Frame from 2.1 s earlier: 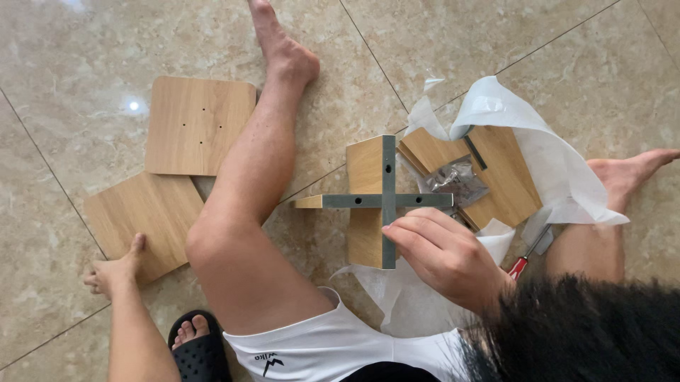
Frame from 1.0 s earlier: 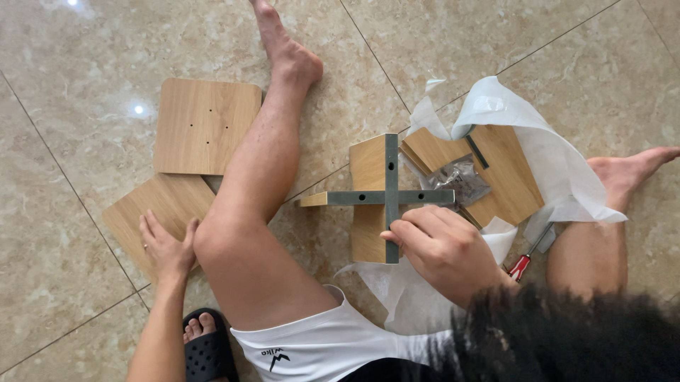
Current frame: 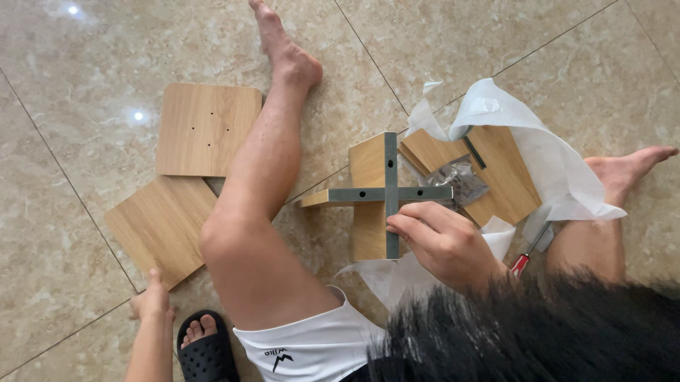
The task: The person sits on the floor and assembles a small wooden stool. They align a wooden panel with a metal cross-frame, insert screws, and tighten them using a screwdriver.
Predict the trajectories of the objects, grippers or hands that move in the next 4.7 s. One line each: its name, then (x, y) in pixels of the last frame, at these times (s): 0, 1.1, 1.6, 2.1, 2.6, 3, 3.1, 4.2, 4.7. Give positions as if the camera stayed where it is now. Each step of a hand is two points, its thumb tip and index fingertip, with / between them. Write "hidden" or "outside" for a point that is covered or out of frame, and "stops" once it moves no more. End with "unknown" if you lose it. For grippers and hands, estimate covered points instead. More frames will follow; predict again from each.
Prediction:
rounded wooden panel with four holes: (208, 129) (207, 127) (146, 104) (262, 168) (216, 149) (270, 140) (285, 145) (524, 243) (554, 261)
small black screw: hidden hidden hidden (417, 243) (446, 256) (444, 268) (447, 270) (565, 346) (580, 355)
left hand: (155, 262)/(149, 285) (218, 144)/(231, 150) (177, 128)/(170, 123) (239, 211)/(251, 208) (248, 218)/(235, 203) (265, 236)/(260, 217) (275, 238)/(269, 219) (431, 296)/(437, 264) (457, 301)/(465, 271)
right hand: (396, 232)/(393, 219) (393, 229)/(398, 221) (411, 235)/(389, 219) (438, 239)/(436, 235) (472, 255)/(473, 248) (464, 261)/(463, 251) (464, 263)/(457, 249) (562, 350)/(578, 325) (575, 359)/(596, 334)

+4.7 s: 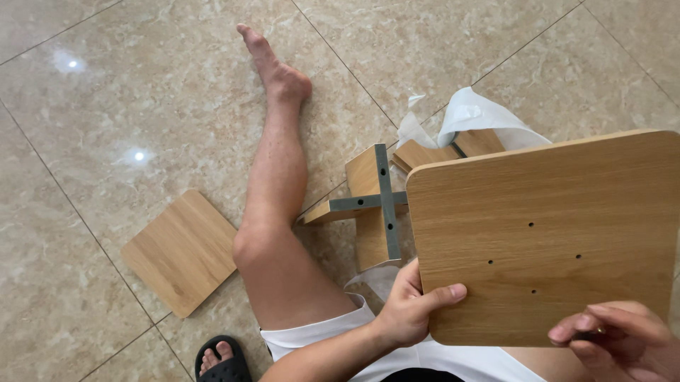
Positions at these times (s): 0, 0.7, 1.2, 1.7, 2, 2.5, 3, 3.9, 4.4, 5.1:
rounded wooden panel with four holes: (544, 242) (513, 214) (523, 218) (535, 215) (537, 213) (526, 217) (519, 212) (511, 207) (521, 211) (523, 205)
small black screw: (586, 334) (498, 270) hidden hidden hidden hidden hidden hidden hidden hidden
left hand: (458, 290)/(463, 262) (460, 290)/(459, 273) (449, 292)/(456, 250) (457, 283)/(469, 247) (456, 279)/(473, 245) (448, 276)/(475, 246) (454, 278)/(470, 244) (441, 271)/(466, 238) (449, 272)/(468, 242) (448, 269)/(472, 237)
right hand: (582, 340)/(598, 311) (501, 270)/(521, 274) (509, 265)/(498, 248) (510, 280)/(516, 273) (503, 297)/(509, 274) (512, 277)/(506, 259) (500, 273)/(508, 266) (484, 272)/(491, 247) (486, 273)/(488, 258) (484, 267)/(494, 249)

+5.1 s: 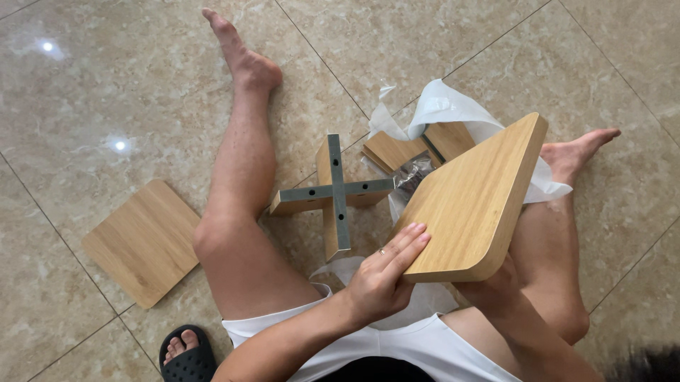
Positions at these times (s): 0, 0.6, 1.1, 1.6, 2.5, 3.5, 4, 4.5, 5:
rounded wooden panel with four holes: (472, 204) (473, 202) (467, 202) (463, 192) (464, 196) (501, 224) (508, 189) (452, 161) (406, 175)
left hand: (403, 266)/(423, 235) (405, 260)/(424, 232) (407, 263)/(421, 232) (411, 258)/(414, 221) (422, 257)/(423, 230) (426, 281)/(445, 240) (417, 255)/(448, 219) (367, 228)/(400, 196) (337, 236)/(364, 204)
right hand: (442, 262)/(450, 246) (448, 263)/(453, 241) (453, 253)/(452, 244) (488, 228)/(447, 238) (458, 244)/(462, 241) (481, 266)/(468, 270) (467, 247)/(488, 230) (443, 241)/(455, 206) (437, 177)/(417, 156)

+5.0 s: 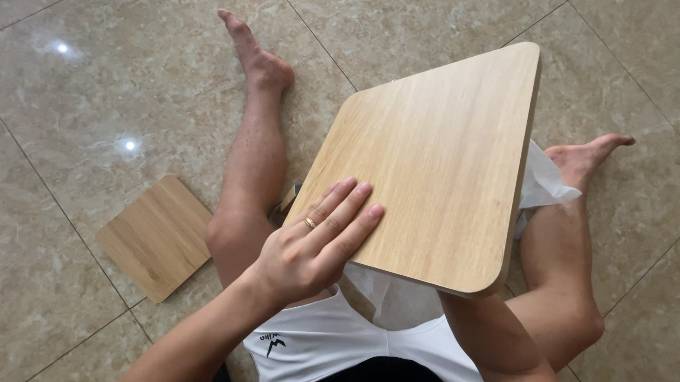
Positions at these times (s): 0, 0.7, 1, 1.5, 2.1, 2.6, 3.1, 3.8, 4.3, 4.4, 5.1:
rounded wooden panel with four holes: (420, 172) (374, 175) (370, 180) (364, 191) (362, 185) (358, 183) (357, 185) (351, 189) (357, 186) stops
left hand: (350, 232)/(378, 200) (337, 228)/(354, 204) (340, 236)/(355, 214) (339, 257)/(356, 224) (350, 252)/(373, 228) (352, 256)/(373, 226) (351, 261)/(366, 229) (375, 249)/(379, 205) (360, 252)/(377, 213) (362, 252)/(378, 213) (357, 246)/(371, 210)
right hand: (448, 179)/(428, 158) (440, 195)/(410, 178) (430, 225)/(419, 213) (432, 236)/(419, 232) (430, 242)/(418, 235) (427, 242)/(429, 217) (422, 249)/(427, 231) (434, 220)/(436, 202) (372, 249)/(375, 215) (363, 248)/(364, 215) (496, 252)/(505, 265)

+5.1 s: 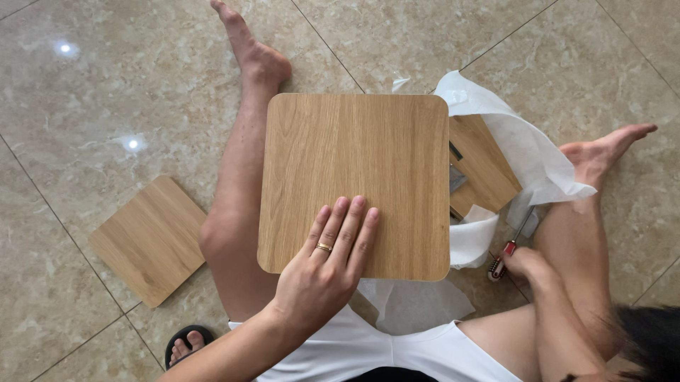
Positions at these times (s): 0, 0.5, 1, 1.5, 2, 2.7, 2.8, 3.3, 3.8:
rounded wooden panel with four holes: (355, 186) (354, 186) (348, 181) (325, 171) (337, 176) (355, 188) (359, 187) (347, 187) (342, 187)
red-handled screwdriver: (506, 254) (532, 291) (454, 251) (449, 240) (456, 239) (465, 236) (467, 237) (450, 231) (453, 234)
left hand: (355, 249)/(370, 212) (354, 249)/(371, 210) (326, 264)/(354, 204) (291, 252)/(312, 196) (307, 248)/(332, 202) (348, 255)/(368, 216) (353, 253)/(372, 215) (358, 254)/(377, 218) (354, 255)/(370, 217)
right hand: (501, 248)/(511, 261) (521, 289)/(516, 278) (441, 260)/(433, 244) (447, 253)/(432, 229) (453, 234)/(436, 248) (448, 229)/(440, 239) (448, 230)/(439, 241) (449, 235)/(428, 227) (438, 249)/(433, 226)

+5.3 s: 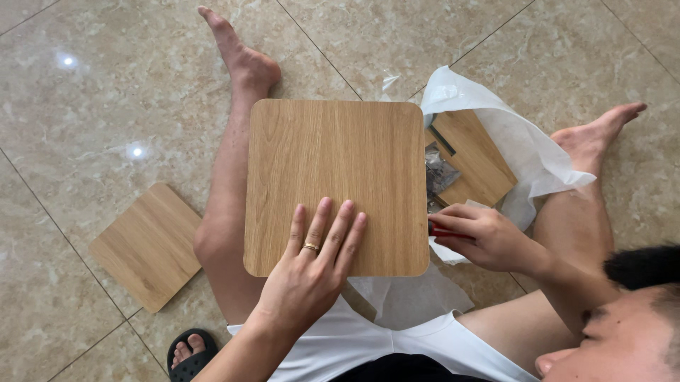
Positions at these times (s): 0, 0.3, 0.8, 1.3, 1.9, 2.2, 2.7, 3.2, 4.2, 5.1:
left hand: (342, 256)/(359, 215) (344, 255)/(360, 215) (341, 255)/(359, 217) (342, 255)/(359, 217) (344, 256)/(360, 218) (347, 259)/(362, 218) (346, 252)/(362, 217) (341, 263)/(363, 219) (337, 256)/(347, 205) (340, 248)/(352, 208)
right hand: (439, 243)/(427, 218) (439, 246)/(436, 219) (441, 238)/(429, 219) (441, 230)/(438, 243) (444, 250)/(441, 234) (446, 245)/(438, 241) (442, 249)/(436, 222) (446, 235)/(441, 214) (439, 233)/(434, 212) (439, 229)/(436, 206)

